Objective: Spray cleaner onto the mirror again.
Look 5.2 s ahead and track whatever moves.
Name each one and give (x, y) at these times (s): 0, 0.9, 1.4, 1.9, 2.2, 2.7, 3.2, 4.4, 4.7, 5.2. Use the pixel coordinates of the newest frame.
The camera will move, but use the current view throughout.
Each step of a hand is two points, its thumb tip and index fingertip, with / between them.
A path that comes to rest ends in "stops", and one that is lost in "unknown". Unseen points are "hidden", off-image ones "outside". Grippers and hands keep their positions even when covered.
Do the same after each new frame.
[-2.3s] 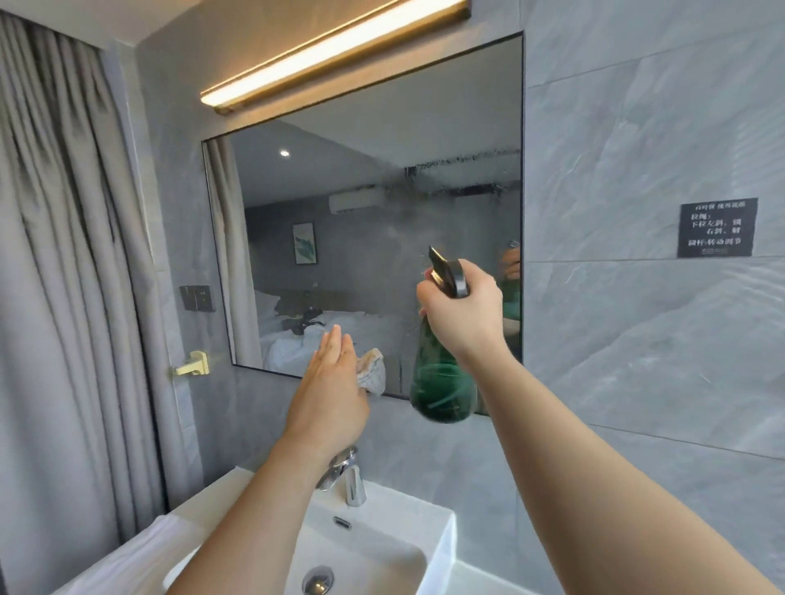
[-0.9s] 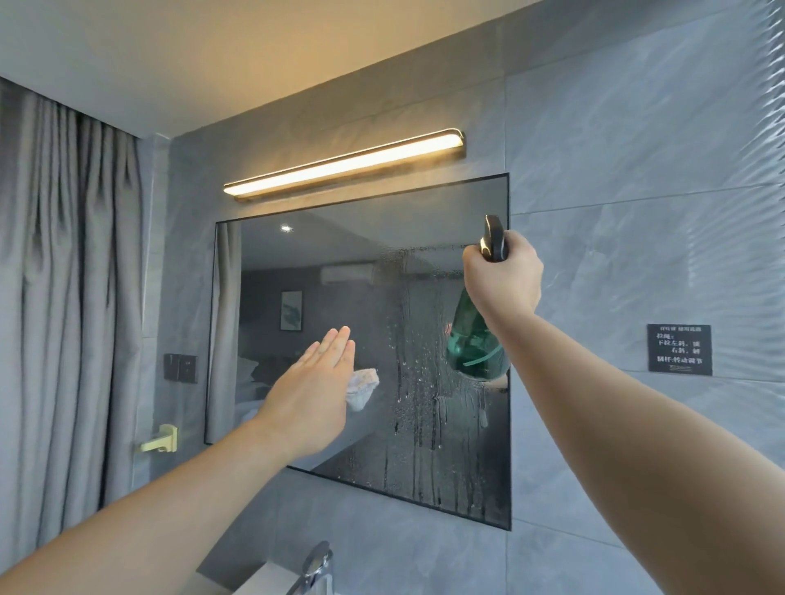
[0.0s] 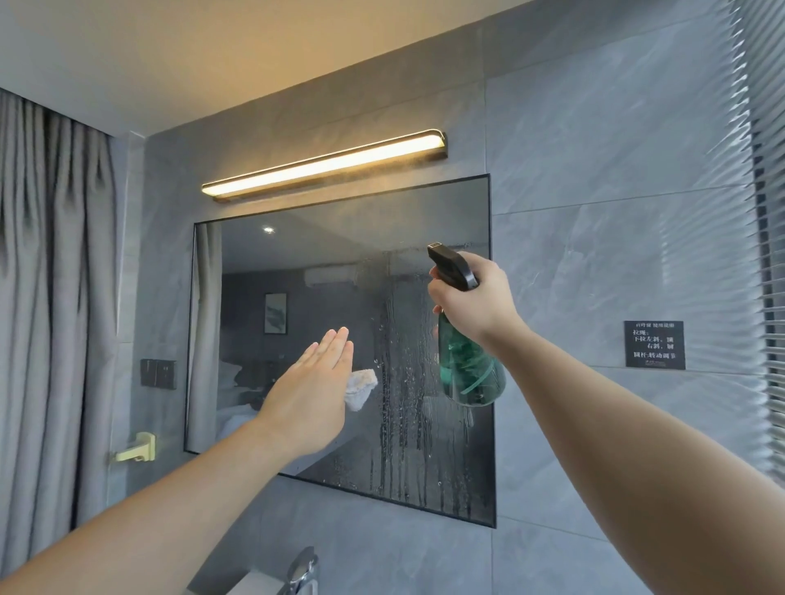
green spray bottle with black trigger: (466, 343) (492, 432) (509, 420) (522, 437) (515, 461) (508, 500) (494, 569) (523, 497) (518, 477) (458, 589)
small light grey cleaning cloth: (359, 389) (369, 408) (378, 407) (389, 405) (395, 411) (393, 418) (389, 438) (402, 440) (400, 441) (380, 497)
left hand: (327, 383)/(349, 328) (338, 404)/(357, 350) (347, 404)/(365, 351) (358, 401)/(377, 351) (363, 405)/(382, 358) (362, 416)/(379, 366) (357, 436)/(375, 386) (371, 438)/(390, 387) (369, 441)/(388, 390) (354, 503)/(366, 455)
right hand: (438, 287)/(437, 287) (448, 362)/(458, 368) (485, 350)/(497, 362) (489, 366)/(500, 378) (487, 383)/(491, 395) (468, 428)/(472, 430) (450, 490)/(457, 492) (504, 426)/(510, 430) (509, 406)/(520, 419) (436, 504)/(450, 499)

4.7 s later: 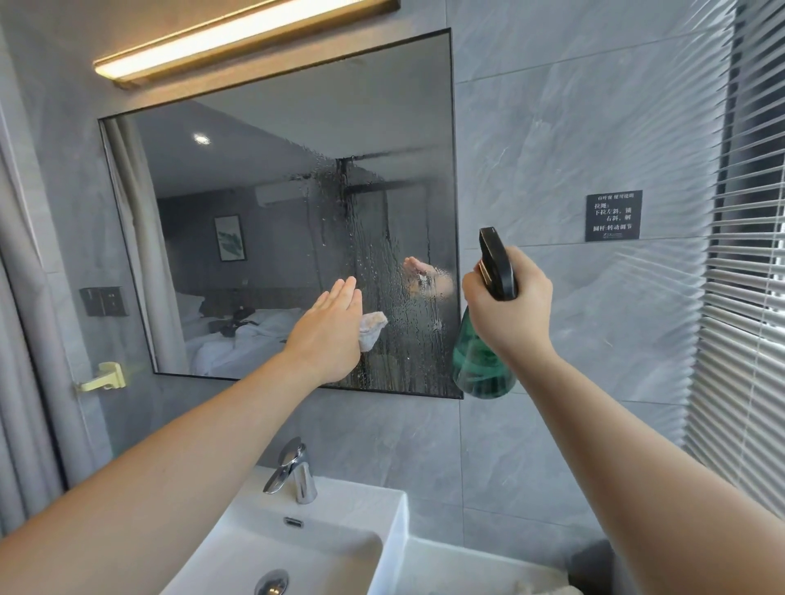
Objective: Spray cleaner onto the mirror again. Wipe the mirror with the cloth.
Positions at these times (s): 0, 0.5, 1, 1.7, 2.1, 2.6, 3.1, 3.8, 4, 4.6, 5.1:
green spray bottle with black trigger: (486, 336) (432, 436) outside outside outside hidden hidden hidden hidden hidden hidden
small light grey cleaning cloth: (370, 329) (356, 381) (293, 534) outside outside (424, 447) (455, 395) (314, 383) (303, 382) (406, 368) (383, 332)
left hand: (339, 331)/(354, 281) (331, 389)/(338, 346) (276, 574)/(287, 536) outside (315, 555)/(292, 579) (398, 414)/(419, 440) (460, 393)/(466, 391) (318, 374)/(322, 372) (303, 369)/(307, 374) (422, 371)/(407, 358) (410, 348)/(393, 331)
right hand: (477, 275)/(487, 286) (408, 374)/(421, 368) outside/(312, 583) outside outside (491, 382)/(490, 357) (482, 325)/(485, 297) stops

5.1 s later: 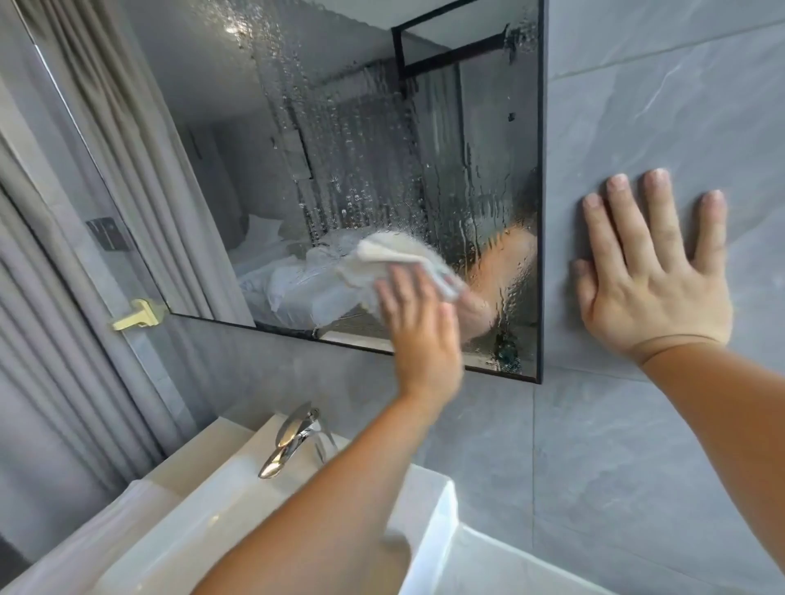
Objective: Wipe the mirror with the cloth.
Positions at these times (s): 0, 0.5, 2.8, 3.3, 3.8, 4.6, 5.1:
small light grey cleaning cloth: (397, 270) (287, 253) (227, 71) (205, 28) outside outside outside
left hand: (441, 299)/(418, 266) (295, 245)/(290, 237) (248, 45)/(229, 50) (239, 21)/(219, 1) outside outside outside
right hand: (591, 255)/(611, 192) (591, 255)/(611, 194) (591, 252)/(609, 191) outside outside outside outside

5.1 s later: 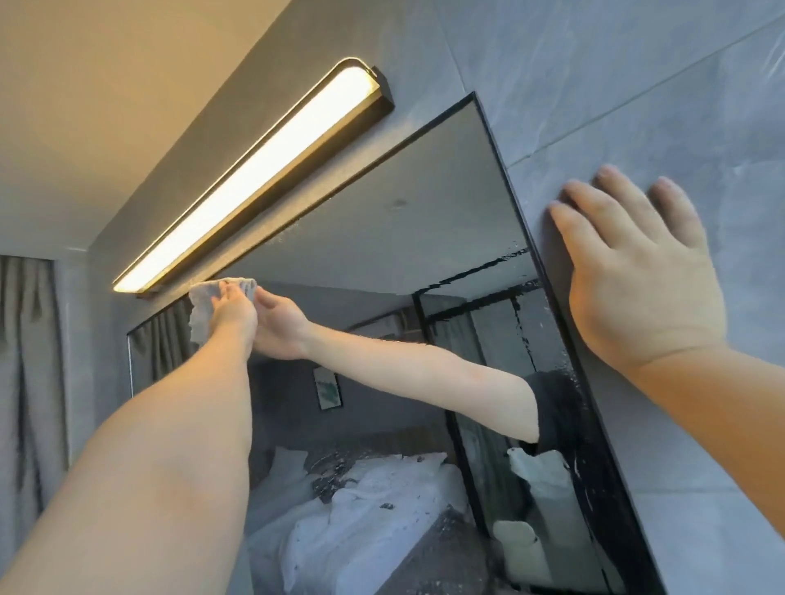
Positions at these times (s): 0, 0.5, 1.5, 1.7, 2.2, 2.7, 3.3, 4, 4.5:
small light grey cleaning cloth: (216, 305) (291, 233) (388, 237) (439, 250) (321, 329) (479, 238) (471, 346) (464, 387) (281, 447)
left hand: (221, 279)/(224, 300) (311, 209)/(299, 203) (403, 257)/(408, 230) (440, 269)/(445, 227) (327, 313)/(322, 312) (520, 257)/(501, 197) (508, 372)/(475, 313) (503, 404)/(462, 345) (284, 428)/(259, 432)
right hand: (611, 233)/(584, 188) (600, 244)/(577, 199) (592, 256)/(576, 214) (597, 263)/(579, 215) (623, 342)/(615, 269) (612, 338)/(611, 266) (648, 454)/(621, 369) stops

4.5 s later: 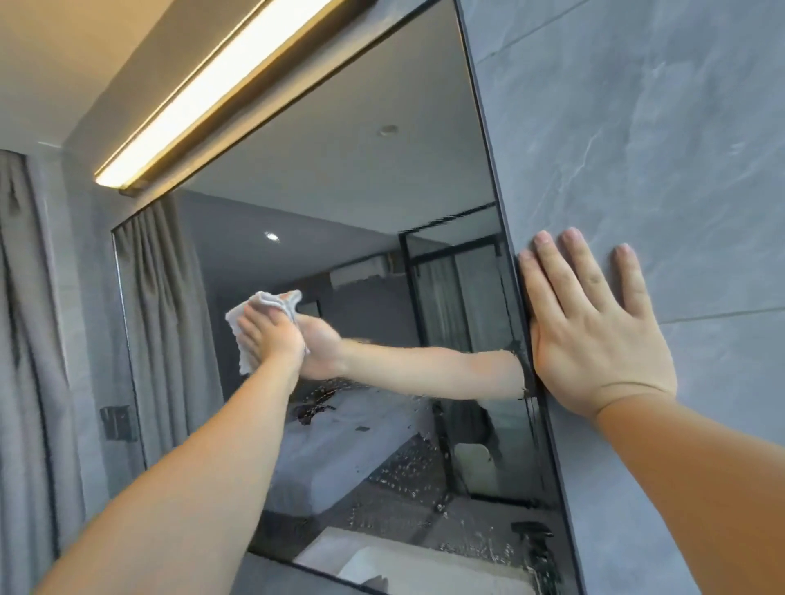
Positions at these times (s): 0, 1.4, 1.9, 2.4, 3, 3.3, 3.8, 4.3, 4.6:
small light grey cleaning cloth: (261, 326) (300, 422) (324, 519) (329, 531) (361, 404) (377, 429) (417, 554) (479, 437) (491, 564)
left hand: (264, 309)/(241, 314) (306, 404)/(278, 403) (338, 506)/(300, 491) (347, 525)/(306, 507) (384, 395)/(337, 382) (404, 430)/(361, 406) (441, 546)/(392, 522) (543, 467)/(492, 414) outside/(495, 535)

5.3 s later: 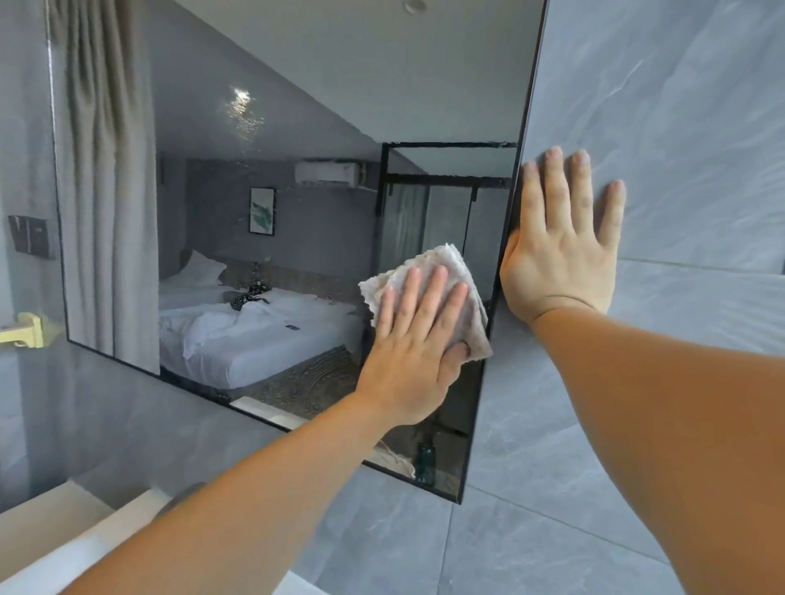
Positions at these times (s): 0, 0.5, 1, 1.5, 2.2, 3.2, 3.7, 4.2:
small light grey cleaning cloth: (428, 301) (417, 250) (414, 249) (441, 326) (428, 357) (317, 309) (291, 299) (305, 285)
left hand: (459, 339)/(450, 285) (453, 300)/(438, 233) (443, 294)/(443, 246) (466, 353)/(471, 340) (434, 363)/(437, 347) (291, 275)/(310, 279) (262, 277)/(276, 271) (295, 271)/(272, 269)

